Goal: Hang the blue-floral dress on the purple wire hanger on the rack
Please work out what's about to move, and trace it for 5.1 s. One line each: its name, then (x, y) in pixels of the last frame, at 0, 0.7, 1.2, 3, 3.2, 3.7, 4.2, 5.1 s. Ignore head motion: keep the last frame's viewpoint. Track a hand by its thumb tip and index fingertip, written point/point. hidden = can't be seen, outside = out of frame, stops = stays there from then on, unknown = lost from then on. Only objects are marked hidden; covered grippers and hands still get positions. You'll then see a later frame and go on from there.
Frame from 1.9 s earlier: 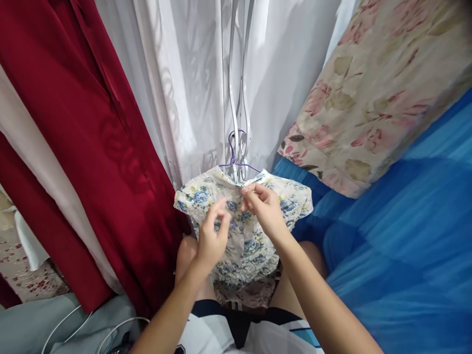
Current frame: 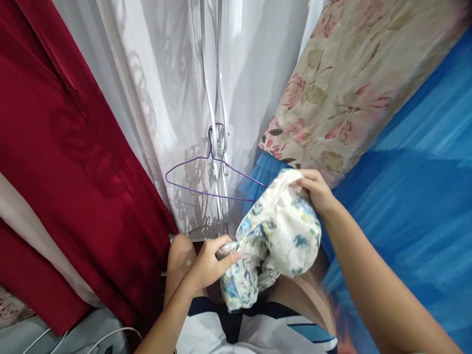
white dress with blue floral print: (273, 241) (218, 228) (231, 226) (219, 222) (227, 230) (225, 231) (241, 224) (228, 229)
purple wire hanger: (212, 169) (212, 169) (212, 169) (231, 149) (231, 160) (230, 159) (230, 171) (230, 171)
left hand: (241, 256)/(238, 255) (164, 197)/(164, 196) unknown
right hand: (285, 184)/(284, 185) (243, 174)/(236, 168) (269, 167)/(256, 178) (267, 196)/(265, 163) (275, 210)/(276, 178) (234, 248)/(235, 260) (242, 257)/(243, 275) (241, 167)/(238, 175)

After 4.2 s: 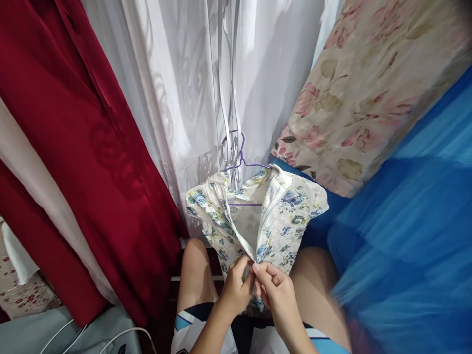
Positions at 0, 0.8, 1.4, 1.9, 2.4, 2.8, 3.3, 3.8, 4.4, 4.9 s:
white dress with blue floral print: (254, 231) (241, 235) (246, 238) (252, 237) (274, 242) (255, 291) (267, 273) (246, 252) (244, 247) (262, 236)
left hand: (256, 268)/(260, 272) (251, 273)/(257, 266) (236, 176)/(237, 180) unknown
right hand: (255, 264)/(256, 284) (254, 175)/(251, 182) (246, 191)/(251, 201) (248, 232)/(253, 245) (284, 240)/(274, 239) (264, 270)/(253, 265) (296, 237)/(310, 248) (270, 206)/(270, 206) (277, 223)/(279, 195) (317, 187)/(315, 201)

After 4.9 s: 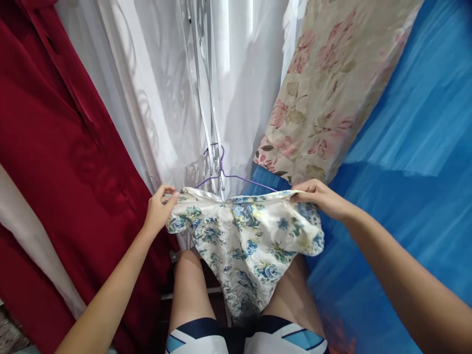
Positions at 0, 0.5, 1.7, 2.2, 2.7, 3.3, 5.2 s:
white dress with blue floral print: (245, 241) (233, 245) hidden hidden (210, 253) (217, 242) (240, 282)
purple wire hanger: (223, 178) (223, 178) hidden hidden hidden (205, 186) (205, 186)
left hand: (181, 196)/(179, 192) (167, 210)/(177, 207) unknown
right hand: (289, 191)/(289, 204) (267, 199)/(263, 203) unknown

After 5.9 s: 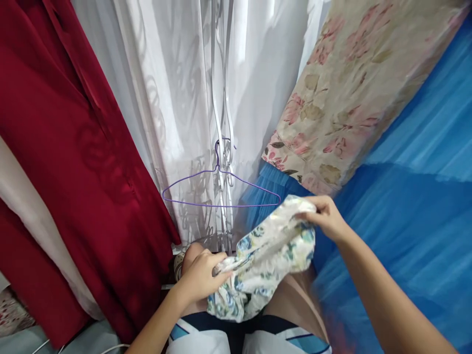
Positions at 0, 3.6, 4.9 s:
white dress with blue floral print: (262, 261) (233, 241) (236, 229)
purple wire hanger: (220, 184) (235, 173) (238, 168)
left hand: (234, 276)/(233, 272) (204, 261)/(202, 253) (244, 280)/(248, 276)
right hand: (293, 215)/(294, 215) (255, 266)/(255, 259) (245, 182)/(243, 191)

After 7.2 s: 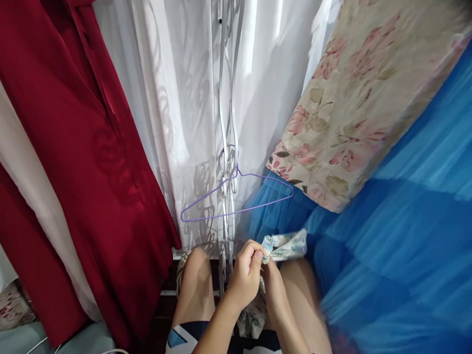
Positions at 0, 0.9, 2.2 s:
white dress with blue floral print: (269, 261) (251, 277) (228, 252)
left hand: (260, 251)/(267, 259) (205, 272)/(203, 271) (184, 213)/(187, 215)
right hand: (263, 257)/(258, 254) (282, 235)/(280, 251) (252, 215)/(254, 220)

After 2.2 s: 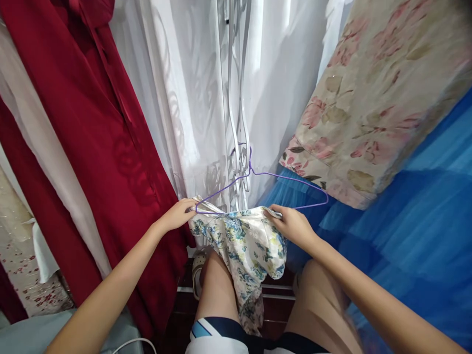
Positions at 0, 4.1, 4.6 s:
white dress with blue floral print: (242, 251) (231, 250) (236, 243)
purple wire hanger: (254, 187) (236, 179) (236, 180)
left hand: (198, 212)/(200, 214) (210, 273)/(220, 261) (222, 273)/(209, 258)
right hand: (266, 214)/(269, 219) (257, 266)/(254, 266) (246, 250)/(251, 259)

